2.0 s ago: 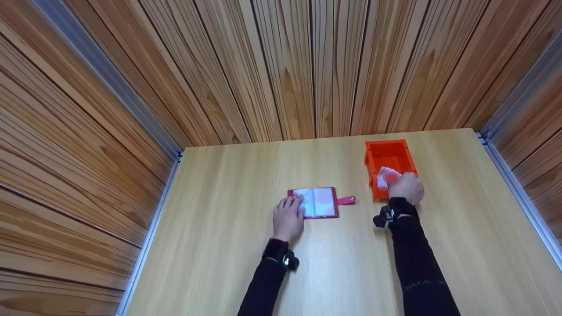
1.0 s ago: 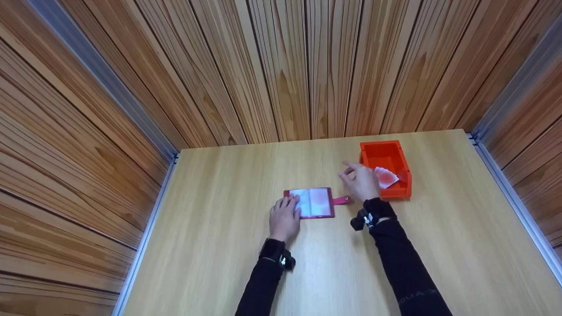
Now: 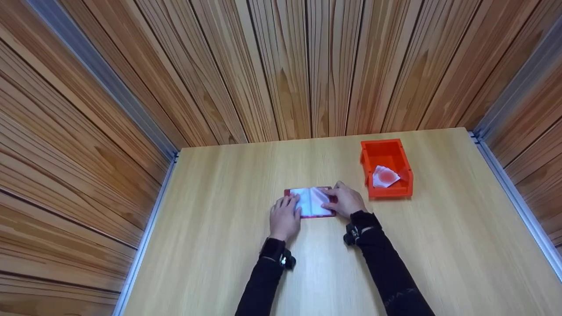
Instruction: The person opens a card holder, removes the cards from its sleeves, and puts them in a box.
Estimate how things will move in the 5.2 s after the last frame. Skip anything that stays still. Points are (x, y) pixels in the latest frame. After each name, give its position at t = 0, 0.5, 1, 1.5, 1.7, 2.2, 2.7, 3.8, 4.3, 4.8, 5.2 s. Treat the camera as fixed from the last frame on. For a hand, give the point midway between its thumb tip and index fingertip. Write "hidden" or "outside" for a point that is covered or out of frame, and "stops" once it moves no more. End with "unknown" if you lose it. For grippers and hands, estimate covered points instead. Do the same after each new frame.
left hand: (304, 202) (303, 202) (298, 195) (292, 191) (299, 198) (301, 201) (301, 202) (301, 202) (306, 201) (315, 200) (316, 202)
right hand: (327, 199) (330, 202) (327, 196) (309, 198) (308, 203) (310, 204) (326, 203) stops

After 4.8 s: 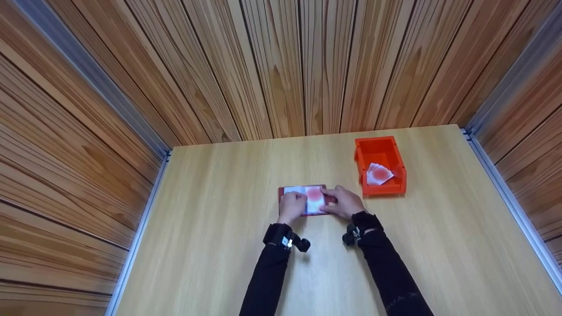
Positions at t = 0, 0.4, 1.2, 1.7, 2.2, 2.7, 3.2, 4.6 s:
white card with red spots: (314, 199) (315, 198) (307, 198) (296, 199) (296, 198) (304, 189) (311, 182) (318, 182)
left hand: (309, 198) (310, 200) (304, 199) (293, 198) (294, 198) (301, 189) (308, 183) (301, 187)
right hand: (325, 200) (325, 200) (325, 201) (325, 201) (325, 201) (325, 200) (326, 201) (329, 186)

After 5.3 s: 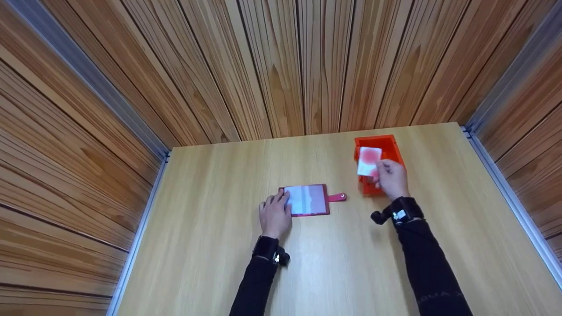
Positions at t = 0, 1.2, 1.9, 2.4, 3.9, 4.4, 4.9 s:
white card with red spots: (369, 162) (386, 168) (378, 169) (374, 163) stops
right hand: (378, 164) (395, 172) (390, 178) (389, 177) (355, 166) (322, 194) (319, 200)

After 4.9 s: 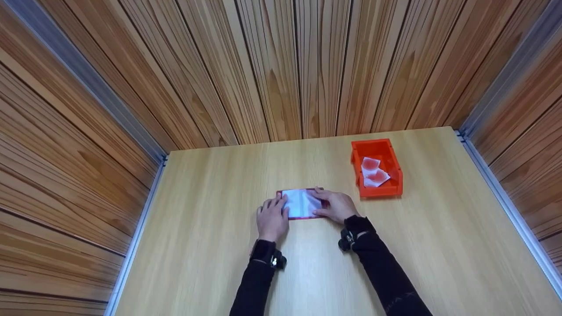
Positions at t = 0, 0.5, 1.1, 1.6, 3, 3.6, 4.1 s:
right hand: (317, 203) (318, 201) (320, 200) (303, 201) (325, 202) stops

